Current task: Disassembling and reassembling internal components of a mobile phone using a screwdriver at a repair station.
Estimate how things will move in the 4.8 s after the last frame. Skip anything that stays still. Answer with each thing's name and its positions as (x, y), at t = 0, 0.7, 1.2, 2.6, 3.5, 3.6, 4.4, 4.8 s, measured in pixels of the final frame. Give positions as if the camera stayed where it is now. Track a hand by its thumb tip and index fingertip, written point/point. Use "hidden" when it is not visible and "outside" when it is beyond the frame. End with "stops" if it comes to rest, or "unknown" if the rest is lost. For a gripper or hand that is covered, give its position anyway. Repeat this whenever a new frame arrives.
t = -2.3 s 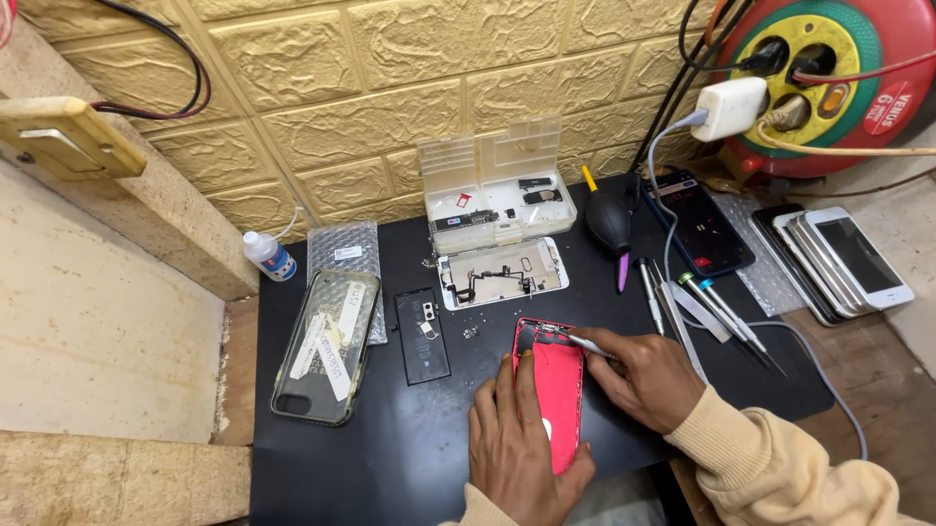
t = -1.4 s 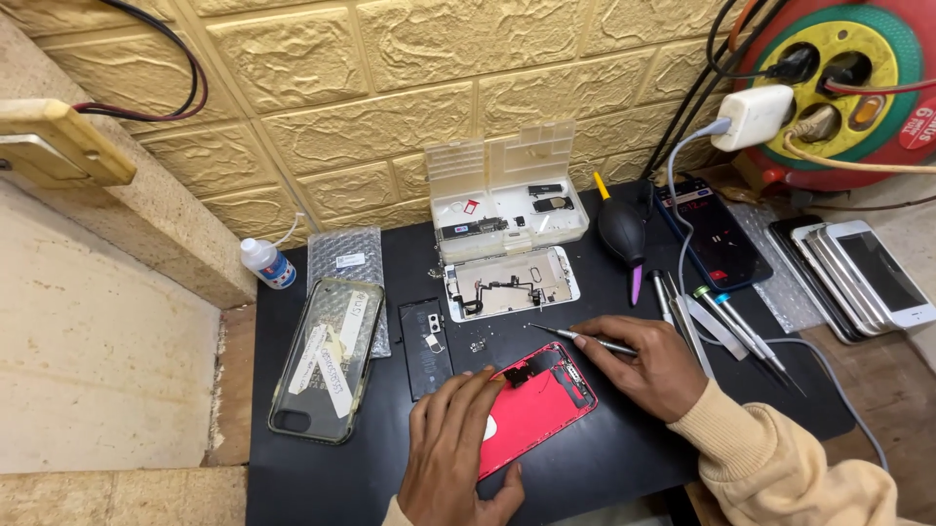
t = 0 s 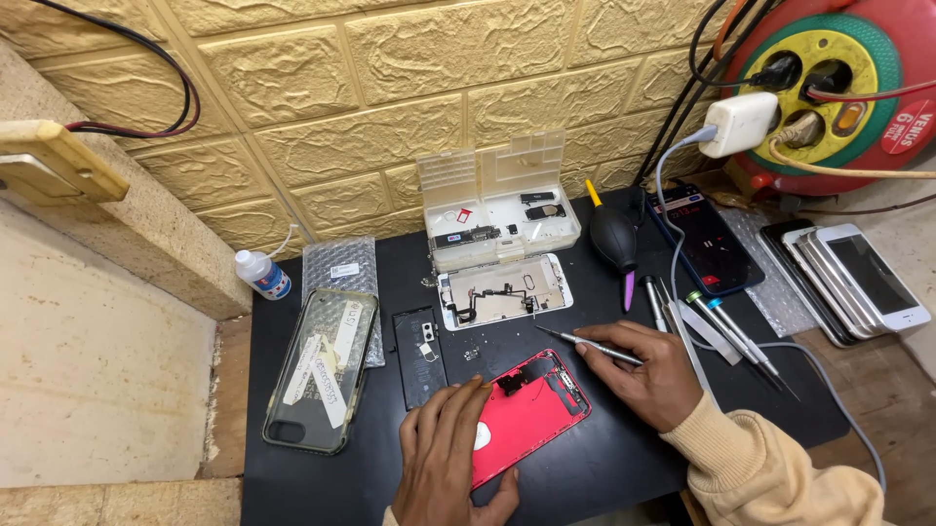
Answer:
silver screwdriver with red cap: (597, 346) (598, 346) (618, 346) (619, 328) (531, 376) (532, 375) (637, 317) (635, 355)
left hand: (512, 471)/(489, 387) (511, 471)/(489, 388) (510, 463)/(482, 385) (509, 457)/(483, 384) (513, 460)/(475, 386) (513, 460)/(475, 386) (512, 461)/(486, 394) (518, 461)/(500, 409)
right hand: (580, 351)/(574, 334) (583, 352)/(577, 335) (603, 357)/(609, 347) (614, 331)/(609, 322) (527, 392)/(549, 347) (526, 393)/(549, 346) (624, 329)/(674, 271) (620, 370)/(665, 318)

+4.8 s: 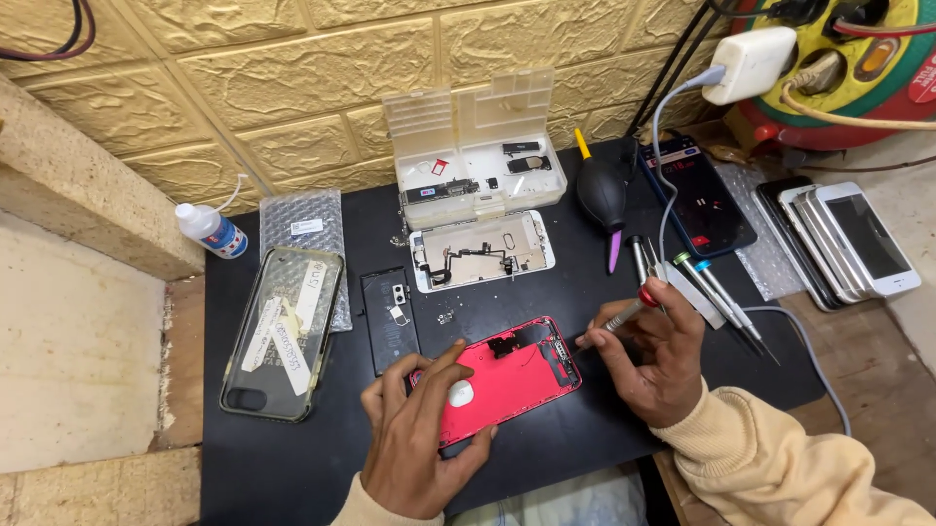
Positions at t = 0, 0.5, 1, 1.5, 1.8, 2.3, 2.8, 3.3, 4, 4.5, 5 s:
silver screwdriver with red cap: (614, 321) (606, 323) (605, 321) (602, 322) (608, 322) (627, 284) (626, 279) (627, 277) (627, 280) (614, 320) (610, 321)
left hand: (489, 428)/(469, 377) (491, 426)/(469, 375) (491, 428)/(469, 374) (492, 427)/(468, 374) (492, 428)/(468, 375) (490, 428)/(468, 375) (492, 426)/(468, 373) (491, 426)/(469, 373) (491, 425)/(470, 374) (496, 419)/(419, 363) (498, 422)/(421, 364)
right hand: (598, 337)/(649, 284) (591, 338)/(633, 290) (590, 338)/(632, 290) (589, 338)/(626, 291) (594, 338)/(637, 289) (615, 285)/(669, 231) (614, 282)/(662, 228) (612, 281)/(662, 230) (615, 282)/(664, 230) (600, 335)/(649, 290) (593, 335)/(637, 295)

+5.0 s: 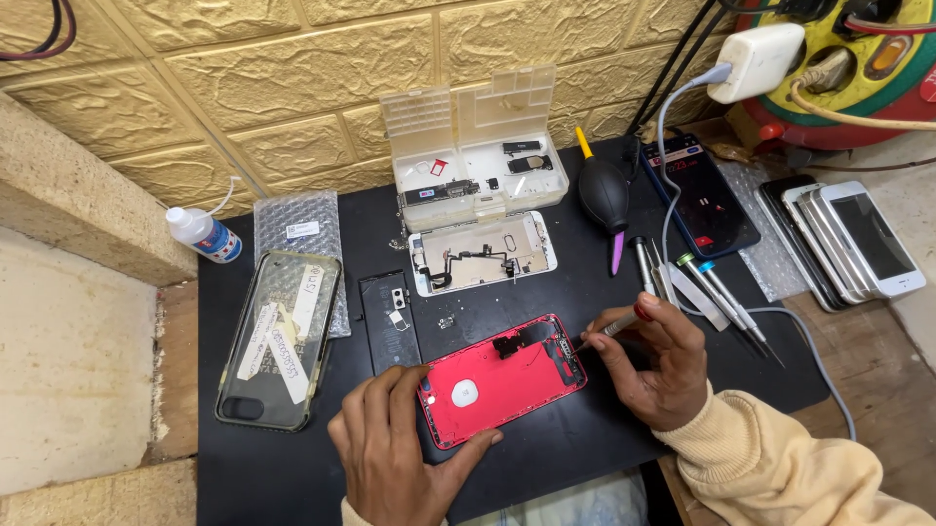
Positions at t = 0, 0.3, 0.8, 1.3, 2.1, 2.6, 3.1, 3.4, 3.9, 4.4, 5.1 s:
silver screwdriver with red cap: (614, 327) (614, 328) (613, 328) (604, 334) (598, 336) (599, 334) (613, 332) (562, 270) (548, 268) (570, 260) (567, 261)
right hand: (597, 341)/(643, 301) (595, 342)/(640, 302) (595, 340)/(640, 305) (595, 348)/(626, 308) (580, 347)/(618, 322) (577, 347)/(616, 319) (599, 346)/(649, 310) (549, 282)/(588, 242) (535, 280)/(572, 241) (560, 266)/(605, 222) (552, 270)/(595, 221)

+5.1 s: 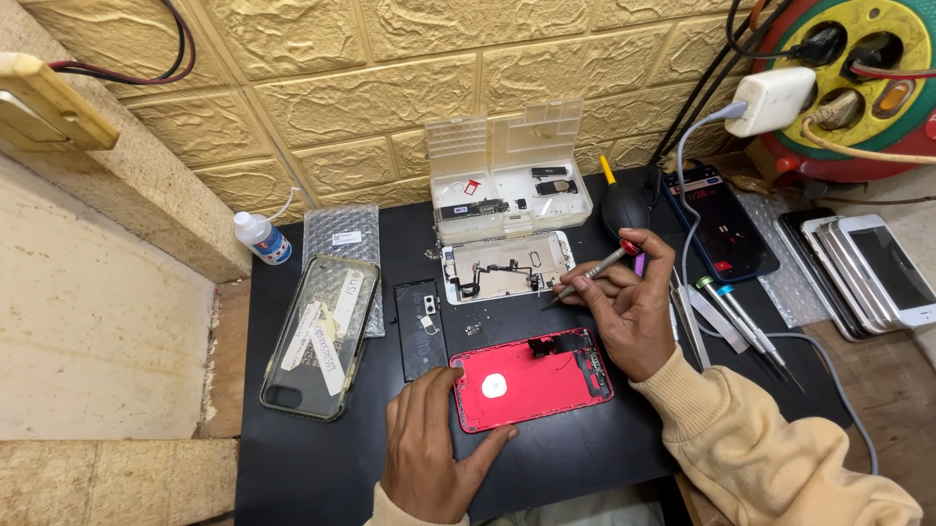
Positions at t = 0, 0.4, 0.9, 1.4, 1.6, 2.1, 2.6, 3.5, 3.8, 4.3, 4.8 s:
silver screwdriver with red cap: (591, 275) (622, 288) (656, 323) (653, 322) (651, 323) (651, 321) (640, 336) (632, 335) (625, 336) stops
right hand: (576, 283)/(618, 239) (608, 297)/(653, 252) (642, 333)/(695, 290) (637, 333)/(684, 289) (636, 333)/(681, 289) (634, 333)/(679, 288) (627, 349)/(670, 315) (624, 348)/(655, 309) (611, 348)/(640, 315) (604, 349)/(631, 311) (615, 352)/(636, 313)

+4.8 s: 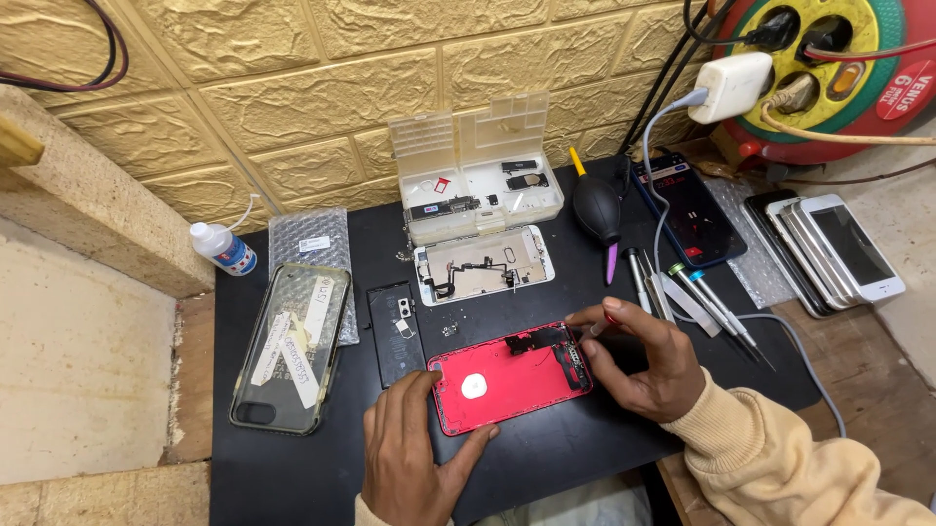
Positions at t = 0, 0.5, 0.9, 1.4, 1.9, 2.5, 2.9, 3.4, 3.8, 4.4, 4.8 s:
silver screwdriver with red cap: (598, 327) (599, 323) (599, 324) (602, 325) (610, 324) (589, 340) (574, 362) (573, 360) (574, 358) (579, 353) (580, 344)
left hand: (495, 423)/(436, 376) (494, 423)/(435, 376) (493, 422)/(435, 375) (489, 421)/(434, 373) (490, 420)/(435, 373) (549, 420)/(523, 350) (542, 414)/(509, 348) (549, 411)/(513, 347) (555, 409)/(521, 348) (555, 411)/(522, 347) (563, 412)/(528, 341)
right hand: (590, 344)/(608, 304) (592, 338)/(609, 295) (590, 337)/(610, 299) (592, 338)/(617, 298) (597, 336)/(640, 292) (587, 341)/(574, 339) (588, 351)/(554, 342) (586, 350)/(553, 341) (588, 351)/(552, 341) (592, 348)/(559, 339) (595, 340)/(566, 338)

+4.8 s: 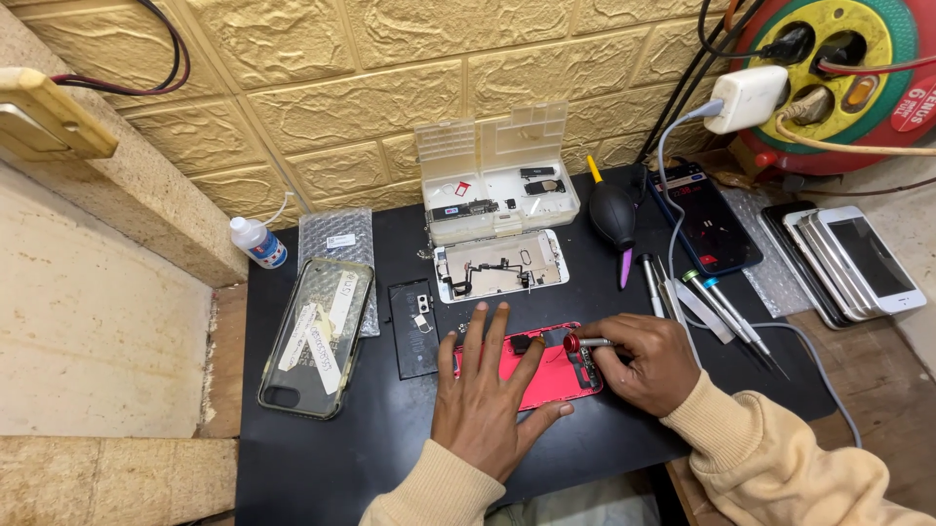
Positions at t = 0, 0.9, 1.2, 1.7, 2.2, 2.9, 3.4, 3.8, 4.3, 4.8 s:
silver screwdriver with red cap: (591, 343) (596, 340) (587, 341) (581, 343) (611, 330) (603, 333) (592, 339) (590, 340) (599, 318) (597, 306)
left hand: (572, 407)/(539, 338) (570, 399)/(542, 341) (571, 399)/(541, 342) (576, 402)/(542, 341) (597, 405)/(563, 340) (616, 403)/(589, 325) (616, 413)/(581, 334) (618, 408)/(584, 335) (617, 410)/(587, 327) (613, 402)/(585, 326)
right hand: (606, 340)/(577, 337) (611, 338)/(584, 331) (601, 339)/(579, 337) (599, 342)/(581, 337) (619, 327)/(595, 321) (614, 332)/(589, 328) (601, 336)/(581, 330) (597, 338)/(581, 331) (583, 326)/(578, 325) (586, 327)/(587, 334)

